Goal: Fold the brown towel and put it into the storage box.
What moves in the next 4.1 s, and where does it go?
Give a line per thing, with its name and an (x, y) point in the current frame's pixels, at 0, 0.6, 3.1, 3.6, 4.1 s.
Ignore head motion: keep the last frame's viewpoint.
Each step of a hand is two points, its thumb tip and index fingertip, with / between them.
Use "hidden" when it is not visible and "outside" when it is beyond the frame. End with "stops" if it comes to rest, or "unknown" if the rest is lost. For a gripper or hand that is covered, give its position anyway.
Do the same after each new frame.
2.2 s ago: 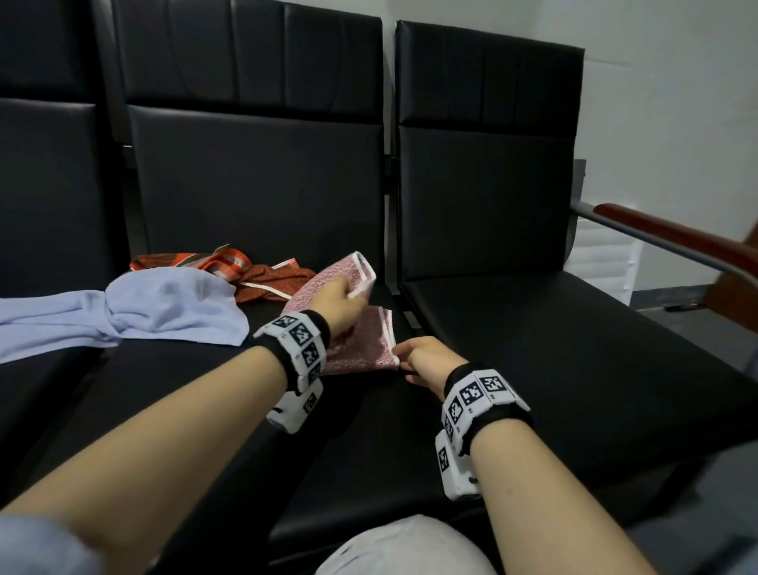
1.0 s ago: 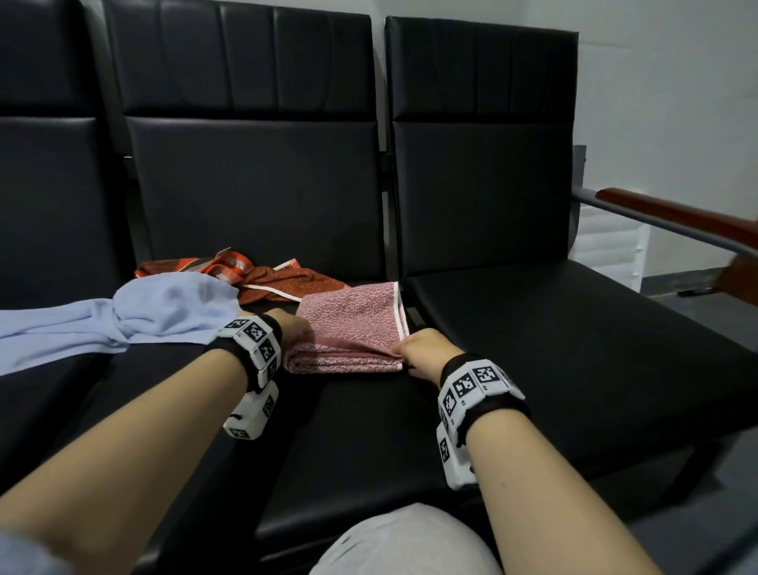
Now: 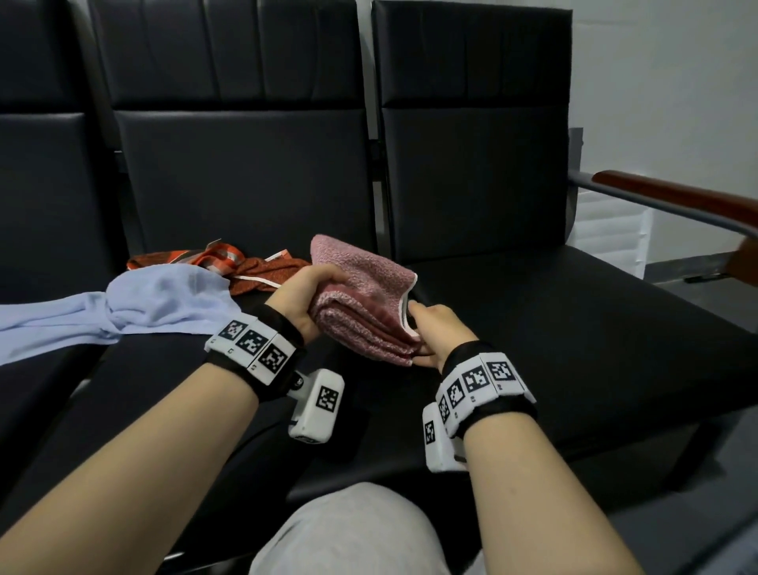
pinkish-brown speckled towel: (365, 301) (477, 299) outside outside outside
left hand: (355, 280)/(360, 283) (463, 271)/(478, 275) unknown
right hand: (404, 300)/(403, 318) (509, 285)/(482, 317) outside unknown

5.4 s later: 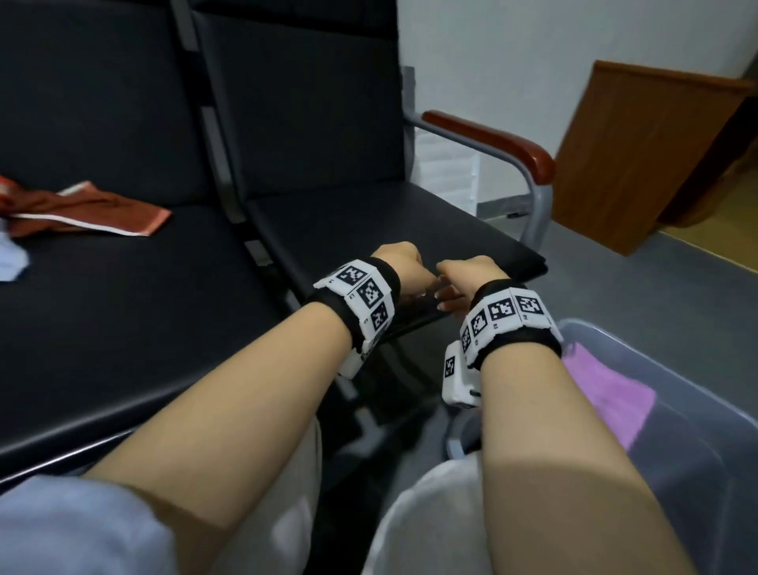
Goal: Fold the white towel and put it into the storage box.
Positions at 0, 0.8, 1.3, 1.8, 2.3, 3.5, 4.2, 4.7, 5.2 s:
bluish-white towel: (9, 255) (9, 255) (9, 255) (9, 255) outside (134, 270) (174, 253) (180, 266) (174, 265)
left hand: (431, 279)/(424, 284) (133, 253)/(132, 260) (18, 285)/(18, 266) (37, 232)/(34, 239) (189, 201)/(184, 196) (130, 307)/(114, 284) (218, 200)/(228, 216) (183, 191)/(186, 204) (84, 159)/(91, 177)
right hand: (433, 268)/(432, 282) (178, 232)/(178, 248) (190, 232)/(187, 244) (187, 235)/(186, 246) (180, 243)/(196, 248) (252, 203)/(262, 201) (206, 211)/(217, 241) (264, 204)/(272, 218) (296, 215)/(299, 226)

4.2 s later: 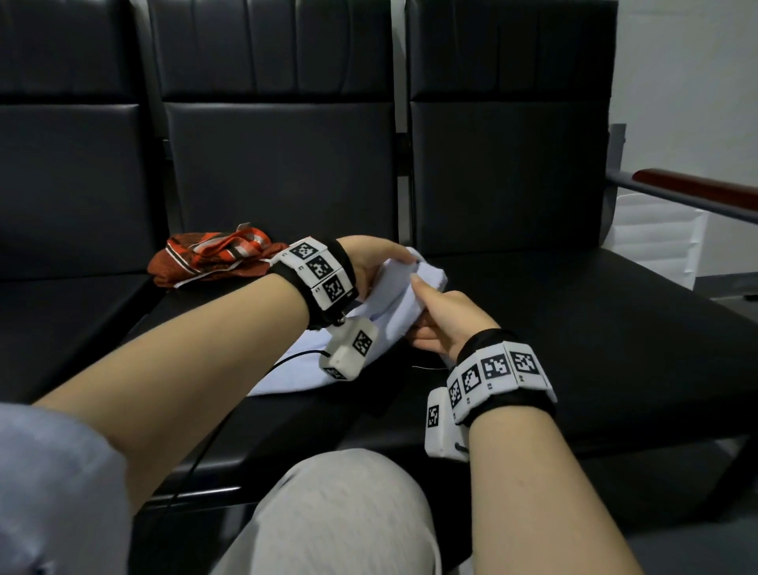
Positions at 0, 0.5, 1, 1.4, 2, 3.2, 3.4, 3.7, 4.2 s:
bluish-white towel: (381, 318) (381, 330) (375, 327) (374, 327) (359, 295) (278, 226) (269, 223) (237, 192) (211, 149)
left hand: (415, 264)/(419, 280) (385, 254)/(386, 265) (319, 225)/(319, 238) (307, 239)/(325, 242) (288, 164)/(323, 171) (163, 41)/(166, 19) (147, 23)/(144, 14) outside outside
right hand: (405, 275)/(405, 302) (457, 271)/(459, 285) (487, 285)/(486, 295) (506, 287)/(508, 302) (478, 273)/(513, 247) (516, 134)/(507, 114) (527, 100)/(521, 92) (554, 44)/(542, 44) outside

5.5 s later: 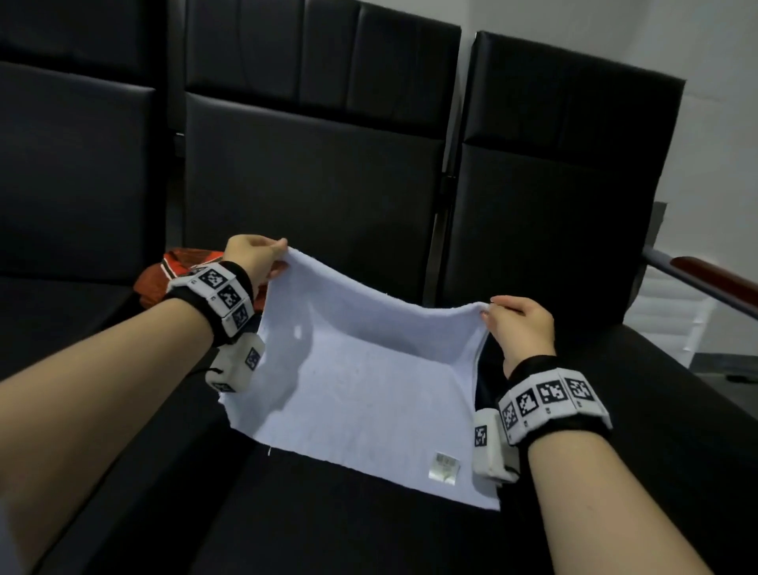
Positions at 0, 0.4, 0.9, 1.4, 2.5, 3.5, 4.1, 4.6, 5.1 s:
bluish-white towel: (367, 385) (362, 407) (364, 414) (366, 414) (327, 405) (396, 421) (399, 422) (386, 414) (425, 394)
left hand: (287, 243)/(290, 251) (258, 294)/(257, 298) (241, 388)/(233, 380) (256, 375)/(238, 369) (223, 375)/(208, 372) (413, 355)/(388, 358) (393, 370)/(390, 372) (360, 414)/(338, 396) (440, 371)/(437, 358)
right hand: (488, 310)/(490, 297) (501, 356)/(493, 352) (486, 411)/(483, 438) (485, 397)/(476, 419) (456, 413)/(449, 430) (451, 393)/(439, 428) (446, 398)/(443, 417) (449, 406)/(459, 413) (462, 391)/(459, 416)

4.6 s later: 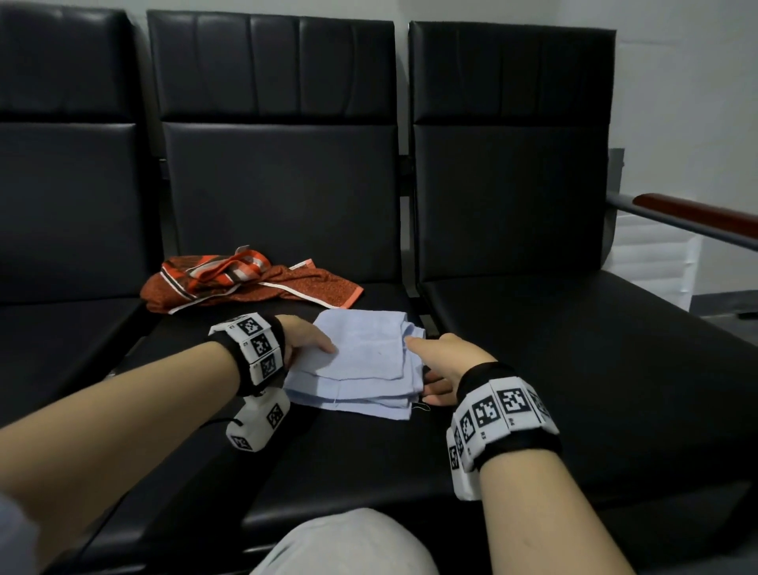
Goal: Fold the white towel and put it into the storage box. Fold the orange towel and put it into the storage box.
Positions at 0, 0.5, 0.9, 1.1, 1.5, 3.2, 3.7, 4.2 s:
bluish-white towel: (359, 359) (384, 333) (440, 308) (474, 313) (622, 344) hidden outside outside
left hand: (336, 362)/(320, 354) (387, 306)/(391, 301) (435, 284)/(440, 275) (471, 290)/(473, 282) (622, 325)/(628, 309) unknown
right hand: (407, 339)/(423, 350) (416, 325)/(424, 353) (491, 283)/(450, 321) (500, 294)/(490, 318) (662, 341)/(665, 345) unknown

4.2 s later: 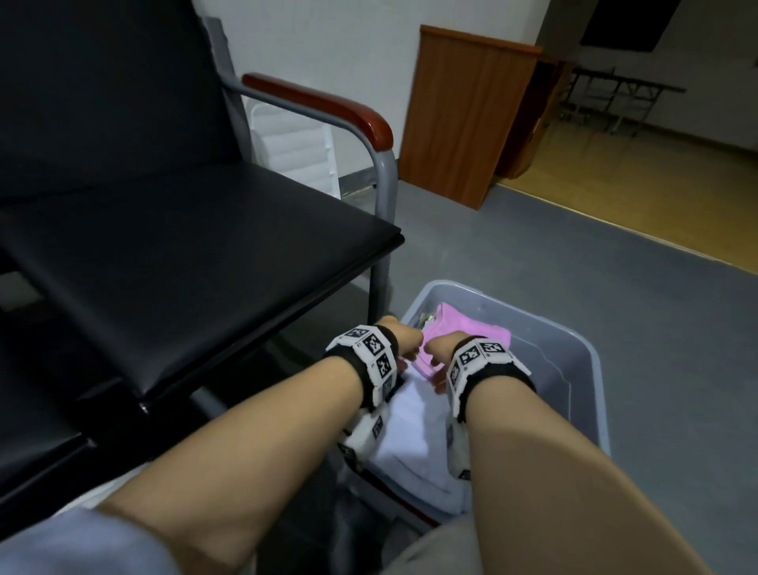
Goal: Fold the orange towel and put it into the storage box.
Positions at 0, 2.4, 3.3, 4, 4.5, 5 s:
left hand: (412, 340)/(413, 345) outside outside outside outside outside
right hand: (422, 345)/(428, 346) outside outside outside outside outside

